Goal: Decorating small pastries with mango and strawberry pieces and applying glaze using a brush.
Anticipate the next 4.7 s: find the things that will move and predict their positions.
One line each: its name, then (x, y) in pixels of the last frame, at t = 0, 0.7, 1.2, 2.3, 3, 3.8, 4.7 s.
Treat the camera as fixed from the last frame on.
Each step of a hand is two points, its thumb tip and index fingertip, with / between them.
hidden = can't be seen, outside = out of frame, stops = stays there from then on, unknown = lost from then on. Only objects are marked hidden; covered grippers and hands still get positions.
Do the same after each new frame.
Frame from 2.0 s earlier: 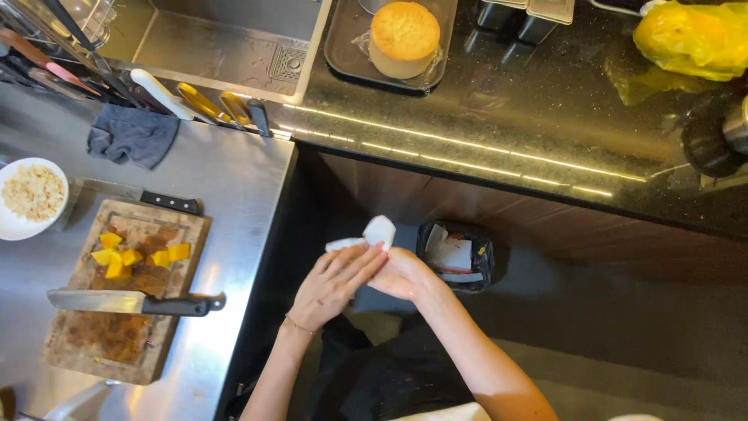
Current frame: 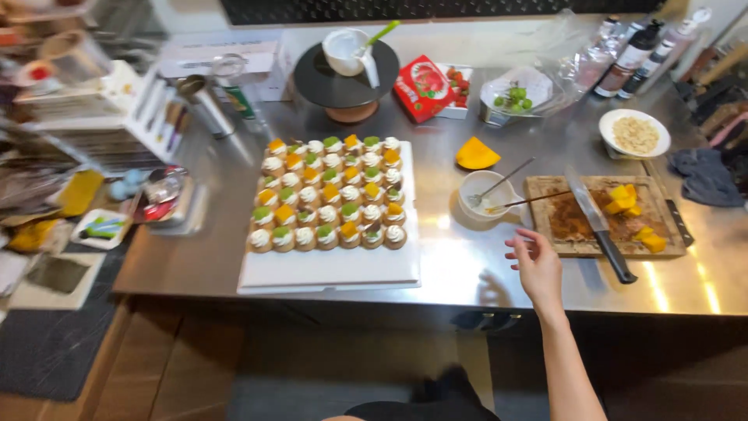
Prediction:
red strawberry box lid: (422, 88) (418, 119) (448, 57) (593, 198) (467, 146) (452, 153) (452, 153)
white box of strawberries: (456, 90) (456, 90) (456, 90) (445, 120) (450, 67) (448, 114) (451, 128)
translucent plastic strip: hidden hidden hidden (705, 164) (524, 143) (520, 109) (507, 136)
large leafy strawberry: hidden hidden hidden (454, 107) (462, 57) (457, 108) (450, 91)
left hand: (525, 388)/(611, 399) (410, 145)/(419, 156) (454, 98)/(442, 97) (421, 134)/(416, 136) (422, 85)/(422, 92) (430, 139)/(424, 137) (449, 79)/(446, 81)
right hand: (514, 243)/(512, 234) (637, 216)/(625, 214) (586, 157)/(574, 163) (615, 200)/(611, 192) (481, 146)/(478, 147) (500, 134)/(492, 133) (614, 245)/(608, 242)

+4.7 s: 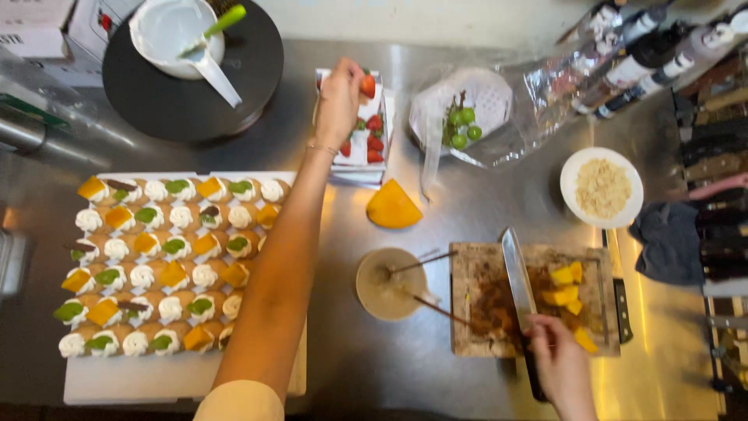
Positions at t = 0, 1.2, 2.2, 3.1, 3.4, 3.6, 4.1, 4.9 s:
wooden-handled glaze brush: (438, 309) (453, 327) outside outside outside outside outside outside
large leafy strawberry: (367, 85) (258, 363) outside outside outside outside (39, 367) (74, 348)
left hand: (360, 74)/(357, 77) (231, 361)/(239, 349) outside outside outside outside (36, 348)/(42, 341) (79, 332)/(77, 329)
right hand: (537, 329)/(533, 319) (472, 328)/(456, 326) outside outside outside outside outside outside

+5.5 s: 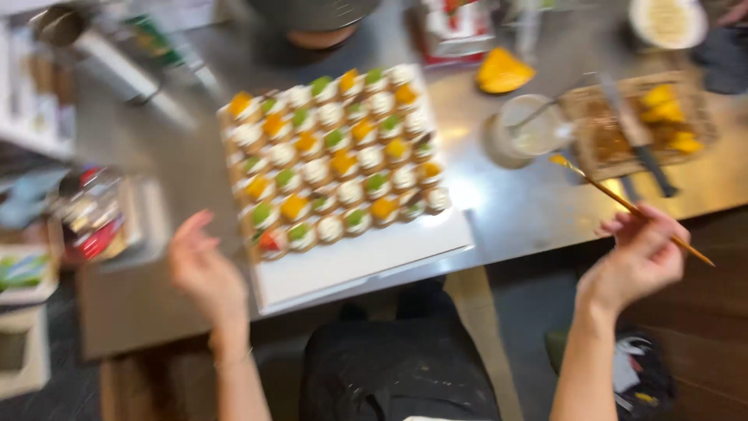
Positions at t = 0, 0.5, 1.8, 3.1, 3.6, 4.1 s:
wooden-handled glaze brush: (631, 208) (564, 130) (632, 108) (638, 216) (575, 288) (529, 305)
small strawberry: hidden outside outside (519, 163) (445, 249) (407, 282)
left hand: (196, 231)/(202, 216) (500, 62)/(492, 51) (455, 16)/outside (485, 172)/(466, 155) (420, 229)/(417, 220) (390, 258)/(390, 248)
right hand: (665, 222)/(637, 215) (576, 128)/(565, 132) (665, 100)/(641, 106) (711, 233)/(661, 213) (628, 304)/(588, 282) (572, 313)/(542, 298)

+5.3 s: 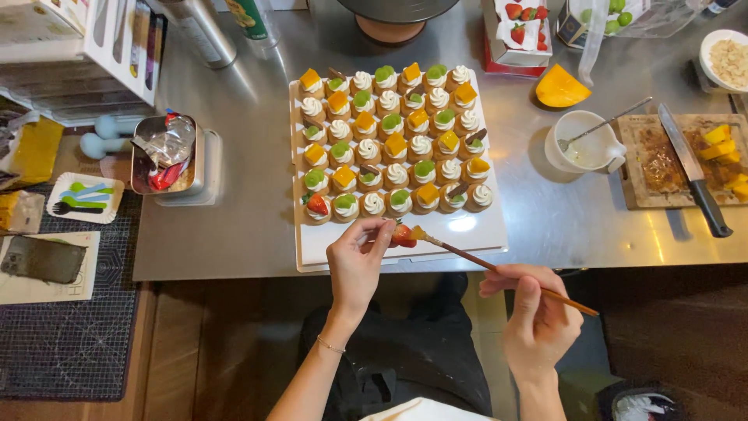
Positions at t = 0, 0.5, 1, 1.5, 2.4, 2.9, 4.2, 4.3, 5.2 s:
wooden-handled glaze brush: (503, 272) (489, 226) (548, 221) (556, 214) (593, 155) (602, 151) (706, 111) (685, 113) (521, 165)
small strawberry: (402, 236) (359, 174) (338, 118) (337, 122) stops
small strawberry: hidden hidden hidden hidden (509, 32) (509, 32) (546, 85) (532, 107) (421, 146)
left hand: (391, 225)/(391, 225) (347, 165)/(345, 162) (336, 107)/(329, 110) (336, 113)/(327, 114) (554, 355)/(525, 340) (582, 77)/(566, 84) (566, 72)/(551, 63) (542, 88)/(533, 86) (414, 126)/(413, 135)
right hand: (529, 273)/(508, 269) (503, 228)/(486, 223) (577, 222)/(555, 222) (584, 215)/(563, 216) (621, 152)/(602, 158) (610, 148)/(600, 152) outside/(732, 123) outside/(704, 118) (531, 167)/(518, 162)

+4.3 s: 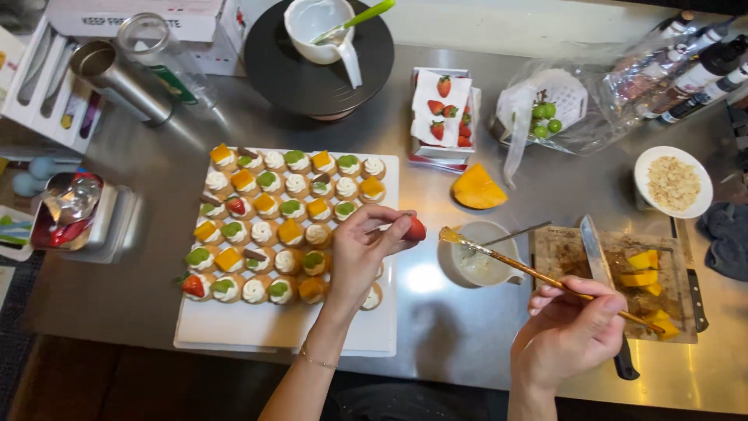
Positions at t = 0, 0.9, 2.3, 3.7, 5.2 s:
wooden-handled glaze brush: (549, 281) (303, 338) (291, 294) (387, 274) (604, 275)
small strawberry: (414, 229) (279, 255) (236, 263) (219, 184) (231, 179)
left hand: (403, 223)/(399, 216) (255, 246)/(262, 251) (214, 254)/(225, 254) (218, 175)/(210, 175) (460, 89)/(449, 80)
right hand: (619, 303)/(570, 291) (300, 351)/(311, 329) (303, 298)/(301, 292) (406, 291)/(399, 285) (643, 278)/(611, 276)

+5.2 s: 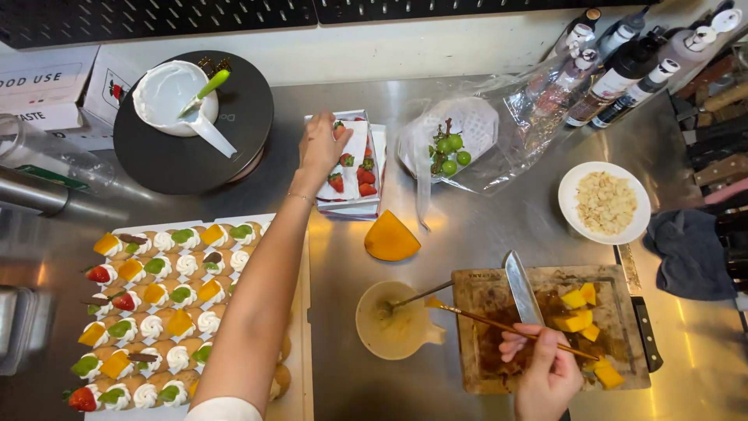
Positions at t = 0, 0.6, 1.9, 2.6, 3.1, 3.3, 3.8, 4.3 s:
wooden-handled glaze brush: (512, 330) (520, 328) (576, 340) (545, 322) (469, 361) (412, 398) outside outside
red strawberry: (328, 156) (328, 156) (328, 156) (316, 171) (290, 327) (259, 363) (156, 420) outside
left hand: (345, 127)/(332, 120) (346, 188)/(354, 168) (328, 178)/(329, 176) (329, 176)/(312, 157) (273, 331)/(282, 311) (238, 368)/(254, 350) (141, 418)/(150, 404) outside
right hand: (550, 332)/(522, 328) (561, 329)/(532, 324) (634, 366)/(591, 354) (614, 345)/(565, 339) (547, 404)/(498, 379) outside/(438, 411) outside outside

